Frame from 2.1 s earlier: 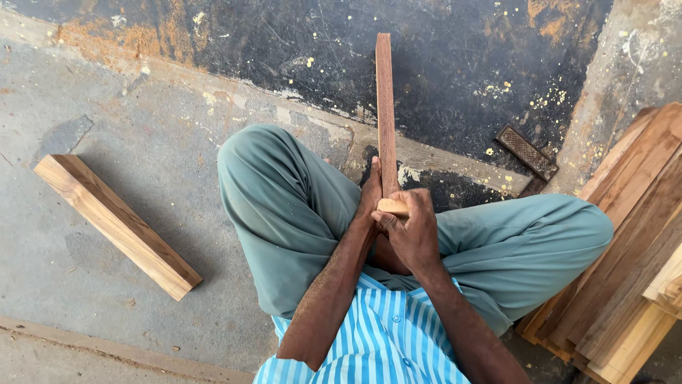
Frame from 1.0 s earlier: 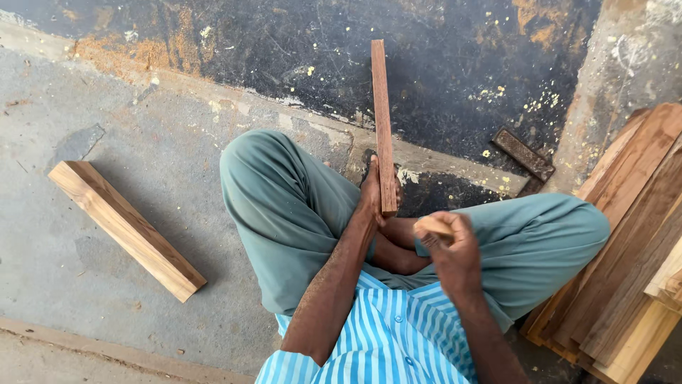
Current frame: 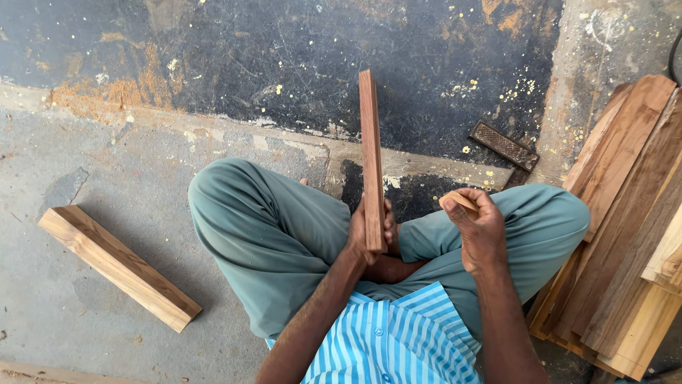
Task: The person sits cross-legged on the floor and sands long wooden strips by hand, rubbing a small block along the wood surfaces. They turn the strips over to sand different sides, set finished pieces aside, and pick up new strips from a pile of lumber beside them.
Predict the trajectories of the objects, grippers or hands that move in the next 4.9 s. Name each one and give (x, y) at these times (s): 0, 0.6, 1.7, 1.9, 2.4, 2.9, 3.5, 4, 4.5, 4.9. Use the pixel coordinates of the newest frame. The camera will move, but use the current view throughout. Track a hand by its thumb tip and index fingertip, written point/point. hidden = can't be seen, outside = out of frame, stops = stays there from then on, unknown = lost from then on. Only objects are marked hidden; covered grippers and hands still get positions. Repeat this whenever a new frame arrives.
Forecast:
small wooden sanding block: (458, 202) (416, 127) (380, 121) (377, 107) (429, 138) (409, 170) (386, 208) (373, 215) (370, 207) (369, 205)
wooden strip with one dark brown edge: (371, 162) (389, 203) (395, 220) (395, 214) (397, 201) (373, 102) (360, 139) (366, 138) (362, 133) (359, 132)
left hand: (366, 196)/(389, 207) (409, 185)/(373, 154) (401, 192)/(374, 164) (402, 191)/(373, 162) (408, 165)/(379, 145) (360, 136)/(351, 124) (350, 163)/(381, 175) (355, 158)/(383, 174) (349, 151)/(379, 166) (348, 153)/(380, 163)
right hand: (448, 198)/(454, 188) (400, 116)/(406, 117) (357, 134)/(377, 115) (353, 118)/(374, 101) (399, 100)/(414, 127) (393, 145)/(394, 109) (379, 216)/(383, 202) (354, 229)/(375, 210) (348, 220)/(371, 196) (346, 209)/(370, 189)

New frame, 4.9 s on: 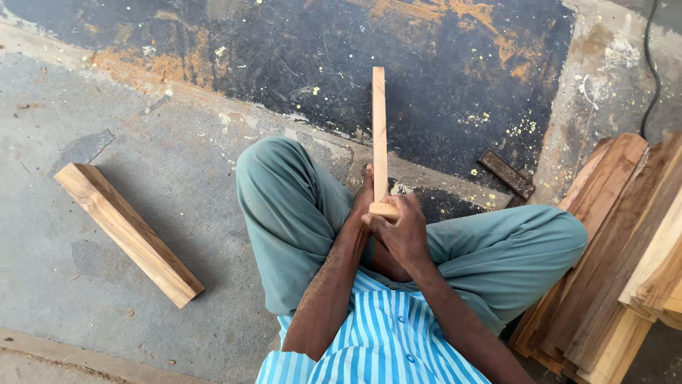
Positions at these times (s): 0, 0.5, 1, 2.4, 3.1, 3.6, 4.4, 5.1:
small wooden sanding block: (384, 210) (385, 203) (431, 170) (403, 143) (413, 115) (431, 236) (422, 195) (479, 224)
wooden strip with one dark brown edge: (379, 144) (381, 145) (386, 153) (408, 223) (406, 222) (402, 180) (114, 248) (115, 242)
left hand: (366, 161)/(393, 176) (369, 166)/(395, 180) (374, 176)/(395, 196) (411, 207)/(389, 181) (413, 204)/(390, 179) (406, 131)/(390, 123) (145, 222)/(116, 232) (134, 230)/(96, 236)
right hand: (362, 210)/(385, 196) (367, 210)/(388, 194) (419, 165)/(423, 162) (386, 152)/(403, 143) (391, 110)/(411, 103) (432, 217)/(410, 210) (413, 176)/(411, 169) (480, 203)/(475, 200)

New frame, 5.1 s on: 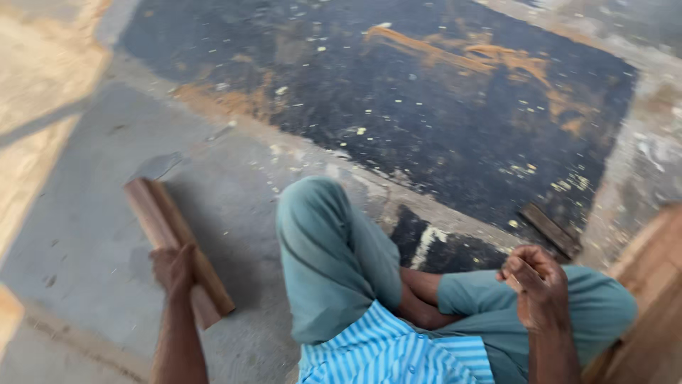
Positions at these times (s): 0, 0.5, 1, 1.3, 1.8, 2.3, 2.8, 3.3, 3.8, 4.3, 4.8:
small wooden sanding block: (516, 282) hidden hidden hidden (451, 255) (465, 236) (411, 244) (411, 230) (412, 231) (410, 243) (426, 214)
light tan wooden strip: (652, 267) (653, 263) (654, 227) (496, 194) (426, 191) (413, 180) (413, 182) (413, 175) stops
right hand: (518, 259)/(514, 255) (604, 295)/(648, 305) (658, 262)/(637, 259) (529, 249)/(492, 235) (440, 234)/(428, 209) (462, 239)/(455, 226) (391, 250)/(410, 233) (390, 242)/(411, 226) (396, 236)/(415, 223) (391, 239)/(412, 224) (413, 212)/(429, 203)

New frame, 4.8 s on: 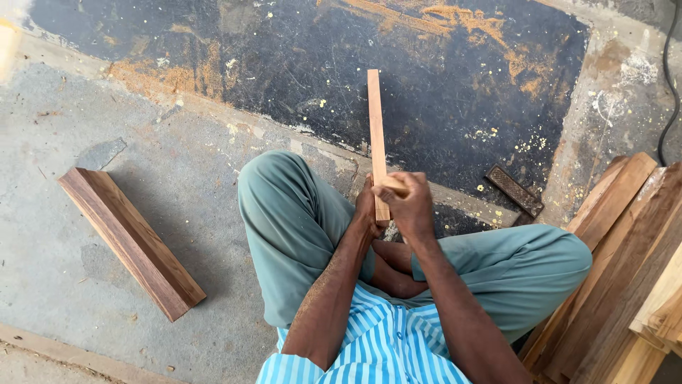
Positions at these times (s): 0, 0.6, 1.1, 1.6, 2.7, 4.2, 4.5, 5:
small wooden sanding block: (394, 185) (414, 194) (403, 140) (403, 135) (476, 152) (388, 217) (388, 203) (387, 198)
light tan wooden strip: (377, 146) (401, 220) (400, 233) (403, 235) (452, 108) (383, 152) stops
left hand: (367, 173)/(390, 183) (397, 229)/(376, 223) (410, 201)/(389, 178) (411, 201)/(392, 181) (431, 140)/(408, 102) (372, 174)/(395, 191) (372, 179)/(398, 194) (369, 178)/(392, 193)
right hand: (381, 184)/(397, 173) (399, 189)/(403, 184) (383, 143)/(400, 129) (384, 143)/(401, 129) (459, 133)/(468, 101) (368, 223)/(389, 208) (366, 214)/(389, 200) (365, 218)/(388, 205)

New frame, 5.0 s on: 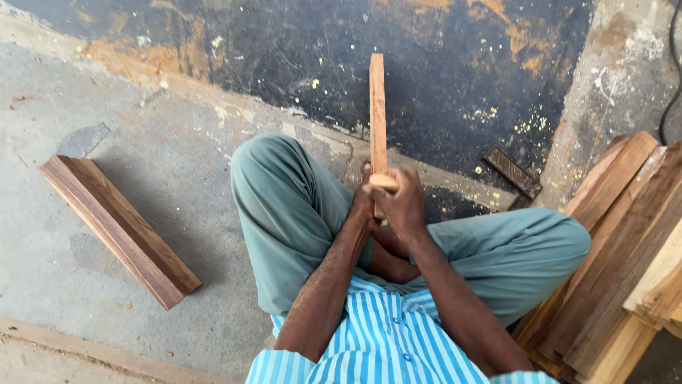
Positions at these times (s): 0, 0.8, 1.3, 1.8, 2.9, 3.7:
small wooden sanding block: (384, 181) (381, 201) (403, 164) (406, 238) (394, 135) (417, 84)
light tan wooden strip: (378, 135) (376, 133) (378, 134) (401, 209) (397, 225) (394, 218)
left hand: (365, 162)/(388, 176) (363, 158)/(385, 173) (366, 162)/(386, 172) (387, 170)/(374, 167) (406, 184)/(382, 166) (401, 183)/(378, 161)
right hand: (361, 203)/(385, 189) (358, 204)/(383, 190) (383, 157)/(393, 155) (394, 208)/(406, 204) (371, 134)/(389, 124) (394, 82)/(410, 78)

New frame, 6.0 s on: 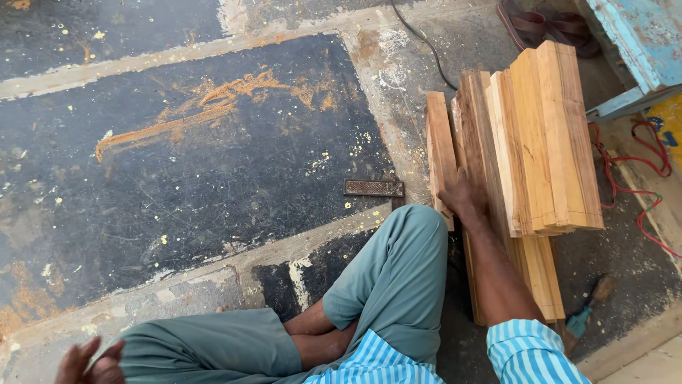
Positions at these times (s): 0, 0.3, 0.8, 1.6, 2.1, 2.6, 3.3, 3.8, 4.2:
small wooden sanding block: hidden (420, 213) (322, 247) (280, 282) (278, 282) (287, 295) (298, 218) (301, 247) (266, 213)
reddish wooden strip: (441, 158) (367, 159) (252, 236) (250, 230) (249, 231) (249, 235) (256, 240) (308, 277) (315, 285)
right hand: (434, 193)/(460, 165) (389, 196)/(384, 173) (317, 251)/(316, 250) (275, 308)/(279, 279) (267, 300)/(272, 273) (274, 306)/(279, 279) (280, 235)/(292, 220) (286, 257)/(291, 240) (252, 225)/(261, 207)

